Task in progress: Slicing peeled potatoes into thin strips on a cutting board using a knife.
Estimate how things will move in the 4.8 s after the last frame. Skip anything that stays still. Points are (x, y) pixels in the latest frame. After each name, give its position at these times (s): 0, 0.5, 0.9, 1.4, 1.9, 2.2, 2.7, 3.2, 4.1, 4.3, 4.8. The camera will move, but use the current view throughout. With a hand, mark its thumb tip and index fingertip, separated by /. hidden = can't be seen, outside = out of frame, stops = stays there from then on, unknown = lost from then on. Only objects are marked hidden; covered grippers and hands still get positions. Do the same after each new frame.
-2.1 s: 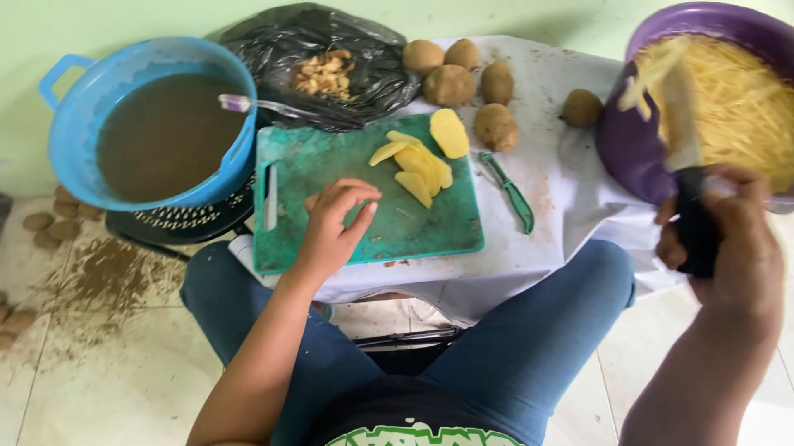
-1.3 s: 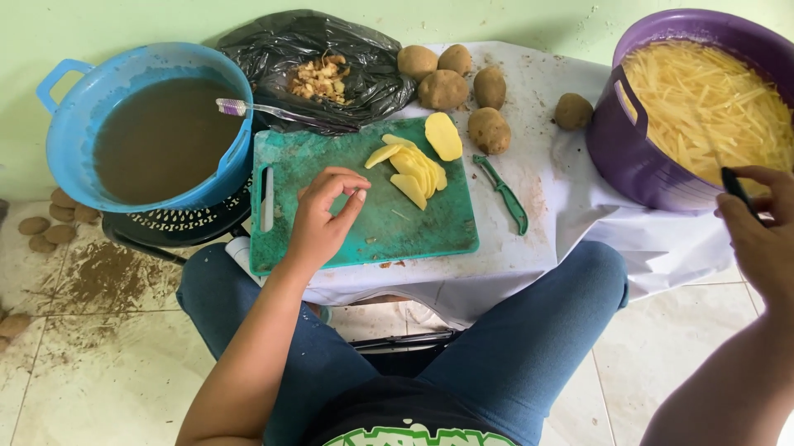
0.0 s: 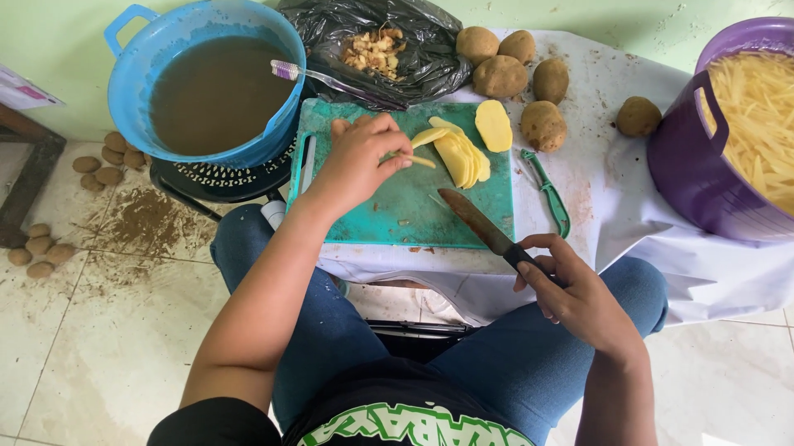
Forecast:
black-handled kitchen knife: (504, 247) (509, 248) (518, 242) outside outside (770, 172) (483, 207) (467, 211) (453, 200) (460, 214) (489, 229)
peeled potato slice: (418, 161) (422, 204) (424, 206) (424, 197) (424, 191) (430, 190) (435, 203) (435, 195) stops
left hand: (408, 162)/(406, 163) (410, 198)/(411, 207) (410, 197)/(414, 208) (414, 200)/(414, 199) (411, 195)/(415, 191) (415, 194)/(417, 198) (433, 219)/(434, 206) (433, 196)/(430, 182) (439, 195)/(432, 181) (438, 195)/(431, 180) (432, 194)/(429, 179)
right hand: (529, 270)/(520, 241) (539, 261)/(521, 242) (553, 257)/(535, 237) outside outside (792, 227)/outside (495, 235)/(496, 210) (483, 238)/(475, 203) (473, 234)/(463, 202) (484, 257)/(471, 219) (510, 269)/(502, 227)

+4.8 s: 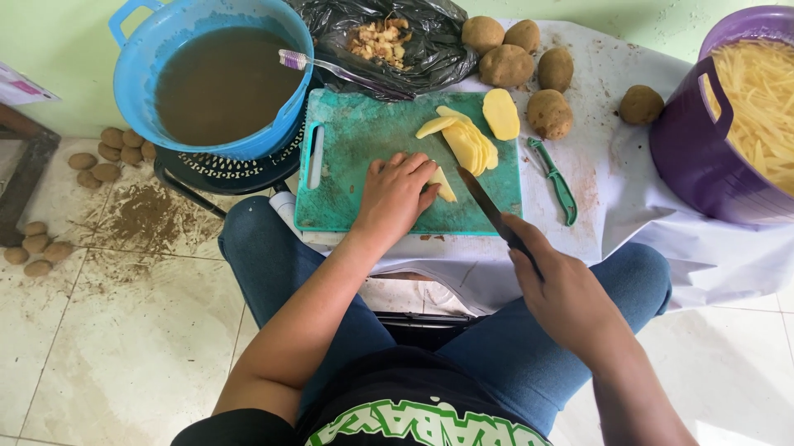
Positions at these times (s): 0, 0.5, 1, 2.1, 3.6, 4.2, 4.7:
black-handled kitchen knife: (496, 221) (467, 198) (465, 195) (503, 248) (473, 210) (463, 202) (475, 225)
right hand: (518, 260)/(509, 218) (489, 227)/(475, 195) (485, 225)/(472, 192) (533, 287)/(514, 245) (491, 247)/(483, 213) (482, 241)/(470, 204) (495, 268)/(487, 229)

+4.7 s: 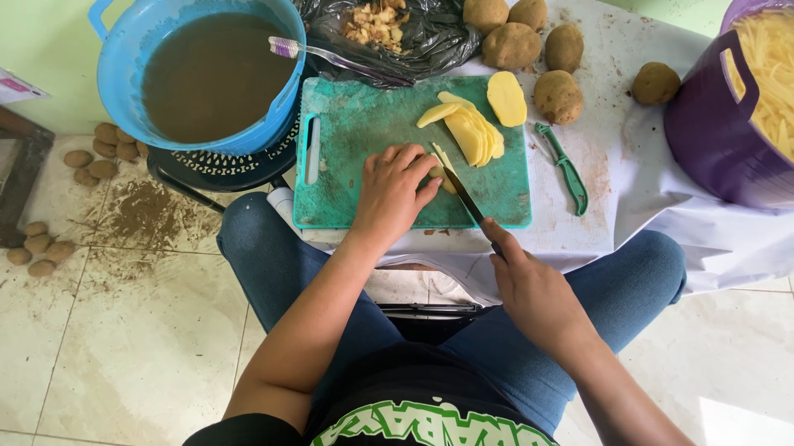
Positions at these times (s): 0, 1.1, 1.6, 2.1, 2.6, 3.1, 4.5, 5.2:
black-handled kitchen knife: (476, 216) (473, 205) (462, 190) (459, 193) (465, 199) (458, 193) (453, 187) (467, 188)
right hand: (499, 260)/(490, 220) (494, 249)/(486, 211) (484, 231)/(473, 193) (479, 235)/(462, 193) (484, 237)/(473, 198) (482, 239)/(462, 197) (476, 229)/(460, 188) (486, 228)/(475, 190)

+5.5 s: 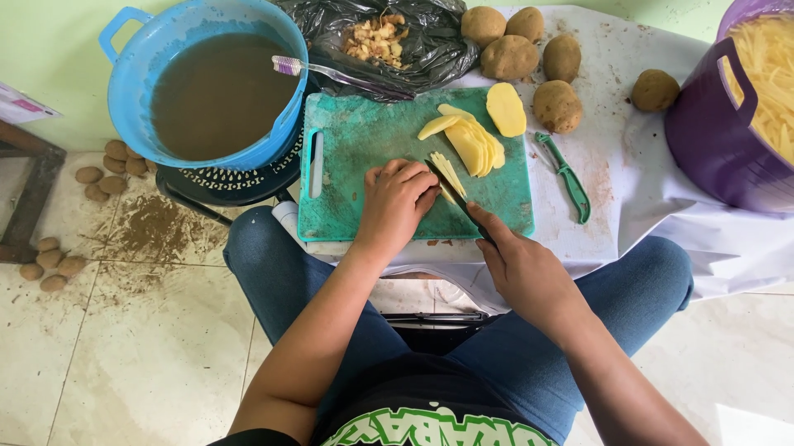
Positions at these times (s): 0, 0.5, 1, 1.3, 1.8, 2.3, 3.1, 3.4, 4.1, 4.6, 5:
black-handled kitchen knife: (463, 206) (462, 206) (461, 209) (465, 205) (460, 204) (471, 221) (451, 194) (475, 222) (463, 205) (455, 200) (463, 207)
right hand: (485, 243)/(473, 209) (486, 245)/(473, 210) (487, 249)/(470, 210) (489, 244)/(476, 209) (482, 245)/(467, 208) (495, 264)/(481, 227) (474, 235)/(459, 198) (493, 260)/(483, 225) (486, 243)/(474, 210) (478, 238)/(463, 204) (484, 243)/(472, 209)

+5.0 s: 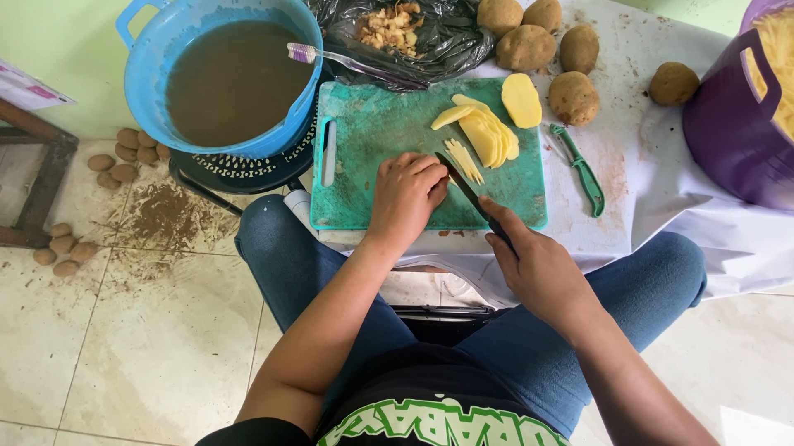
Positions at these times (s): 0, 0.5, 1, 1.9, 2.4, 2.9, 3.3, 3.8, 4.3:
black-handled kitchen knife: (475, 201) (463, 190) (476, 200) (470, 198) (459, 190) (473, 204) (475, 208) (484, 210) (494, 208)
left hand: (451, 174)/(445, 181) (451, 177)/(445, 180) (446, 179)/(443, 182) (441, 179)/(442, 178) (439, 179)/(440, 179) (441, 180)/(439, 182) (439, 179)/(439, 178) (422, 172)/(433, 165) (455, 194)/(465, 183)
right hand: (496, 238)/(484, 203) (483, 229)/(470, 196) (494, 235)/(486, 202) (486, 232)/(480, 199) (480, 230)/(467, 196) (493, 239)/(481, 208) (495, 246)/(484, 211) (497, 244)/(491, 209) (508, 248)/(497, 214)

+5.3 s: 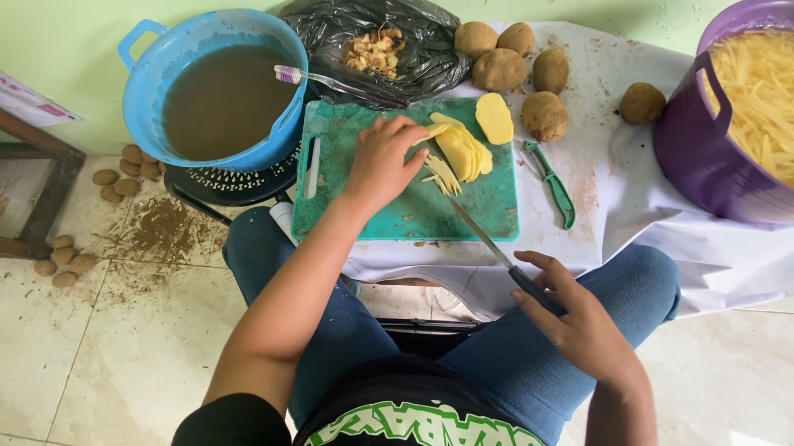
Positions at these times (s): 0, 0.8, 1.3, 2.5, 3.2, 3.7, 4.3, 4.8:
black-handled kitchen knife: (505, 260) (485, 232) (513, 218) (516, 205) (519, 199) outside outside (489, 182)
bunch of thin potato strips: (442, 175) (442, 175) (442, 175) (423, 179) (433, 167) outside hidden hidden
narrow curved potato slice: (434, 130) (406, 118) (393, 131) stops
left hand: (423, 152)/(427, 135) (400, 124)/(405, 120) (422, 170)/(421, 168) (431, 181)/(431, 179) (411, 152)/(408, 136) (404, 147)/(406, 140) (409, 148)/(408, 138) (406, 137)/(398, 124)
right hand: (520, 300)/(517, 254) (498, 257)/(493, 228) (529, 235)/(521, 215) (541, 207)/(520, 205) (546, 201)/(526, 198) outside outside (505, 208)/(498, 182)

